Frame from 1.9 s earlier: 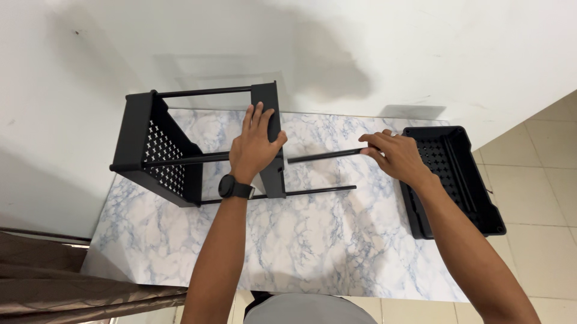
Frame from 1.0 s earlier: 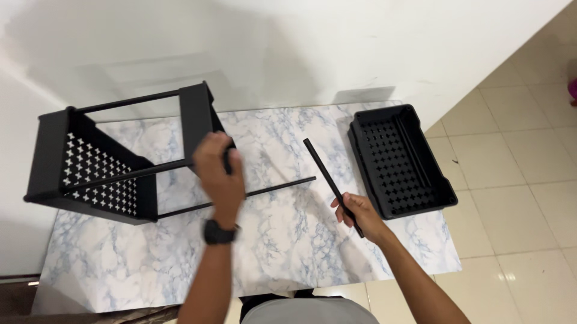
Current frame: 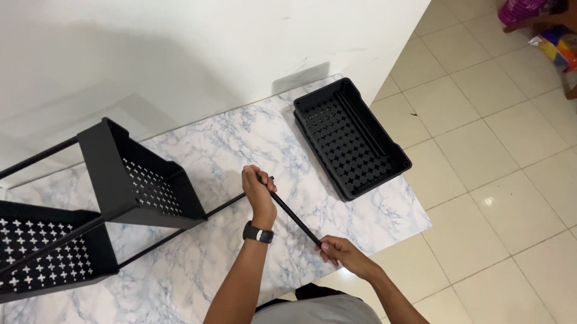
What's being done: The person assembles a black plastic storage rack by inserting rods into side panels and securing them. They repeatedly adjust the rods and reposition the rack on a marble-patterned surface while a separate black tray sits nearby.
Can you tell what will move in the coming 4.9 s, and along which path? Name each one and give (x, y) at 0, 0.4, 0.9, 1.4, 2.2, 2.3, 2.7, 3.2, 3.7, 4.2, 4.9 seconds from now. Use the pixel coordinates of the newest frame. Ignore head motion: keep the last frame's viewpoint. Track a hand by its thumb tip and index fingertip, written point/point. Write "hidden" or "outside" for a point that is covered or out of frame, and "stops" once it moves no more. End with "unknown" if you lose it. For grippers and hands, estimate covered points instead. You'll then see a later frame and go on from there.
black rod: (294, 217) (345, 172) (359, 137) (358, 132) stops
left hand: (245, 168)/(259, 171) (226, 175)/(235, 175) (262, 203)/(268, 215) (256, 217)/(260, 225) (255, 218)/(260, 223) (256, 220)/(261, 225) (257, 223)/(262, 229) stops
right hand: (322, 242)/(316, 253) (364, 201)/(361, 199) (373, 161)/(378, 163) (371, 160)/(378, 156) (372, 162)/(376, 149) (371, 160)/(374, 149) (374, 162)/(378, 145) (369, 155)/(375, 142) (362, 156)/(367, 141) (363, 156)/(370, 143) (369, 153)/(369, 139)

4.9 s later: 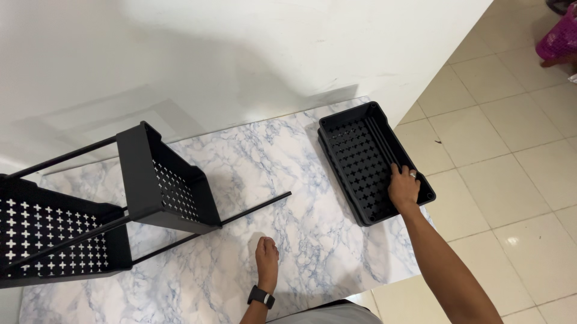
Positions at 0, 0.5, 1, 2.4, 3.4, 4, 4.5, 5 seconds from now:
black plastic storage rack: (97, 204) (97, 204) (97, 204) (97, 204) (97, 204) (97, 204) (97, 216) (96, 211)
left hand: (268, 237)/(273, 246) (268, 237)/(274, 246) (268, 238)/(273, 247) (262, 241)/(268, 250) (170, 262)/(179, 267) (142, 267)/(151, 269) (158, 264)/(157, 257) (167, 262)/(164, 258)
right hand: (392, 177)/(393, 162) (393, 174)/(391, 160) (393, 177)/(390, 157) (383, 170)/(389, 155) (271, 188)/(269, 179) (204, 240)/(208, 229) (195, 237)/(205, 239) (203, 211)/(209, 227)

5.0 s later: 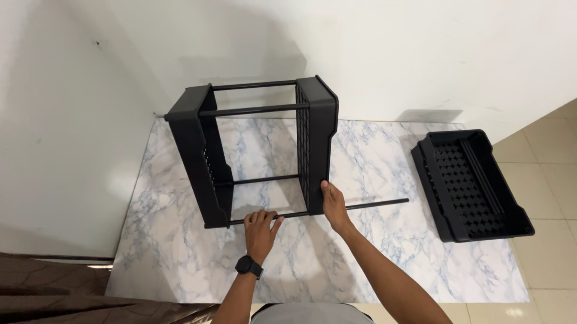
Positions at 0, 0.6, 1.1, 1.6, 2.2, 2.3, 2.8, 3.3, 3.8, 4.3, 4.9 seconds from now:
black plastic storage rack: (255, 155) (274, 162) stops
black rod: (370, 204) (370, 204) (370, 204) (370, 204) (385, 205) stops
left hand: (282, 218)/(275, 214) (295, 224)/(286, 220) (290, 217)/(282, 215) (290, 214)/(282, 213) (330, 211)/(315, 188) stops
right hand: (324, 181)/(323, 197) (338, 170)/(337, 193) (329, 167)/(323, 182) (336, 178)/(336, 181) (345, 214)/(345, 206) (345, 211)/(345, 205) (344, 208)/(343, 206) (341, 209)/(343, 210) (343, 215)/(342, 203) (340, 207)/(343, 213) (340, 207)/(339, 210)

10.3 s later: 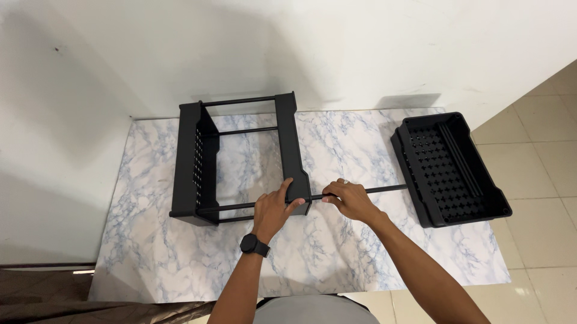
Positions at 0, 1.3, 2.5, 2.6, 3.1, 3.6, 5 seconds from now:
right hand: (324, 200)/(326, 196) (330, 199)/(334, 192) (337, 203)/(339, 193) (337, 201)/(341, 194) (338, 193)/(342, 193) stops

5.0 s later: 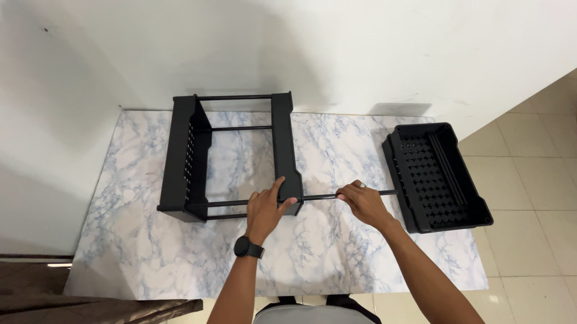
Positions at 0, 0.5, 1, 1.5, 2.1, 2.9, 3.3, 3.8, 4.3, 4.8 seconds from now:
black rod: (350, 195) (358, 189) (360, 190) (359, 191) (359, 189) (359, 189) (360, 190) (358, 191) (358, 190) (366, 183)
right hand: (337, 197)/(339, 194) (348, 194)/(350, 189) (350, 198)/(350, 186) (351, 191)/(352, 190) (354, 193)/(354, 188) (356, 192)/(354, 188) (358, 195)/(359, 189) (362, 189)/(359, 189) (363, 190)/(363, 188) (375, 197)/(371, 191)

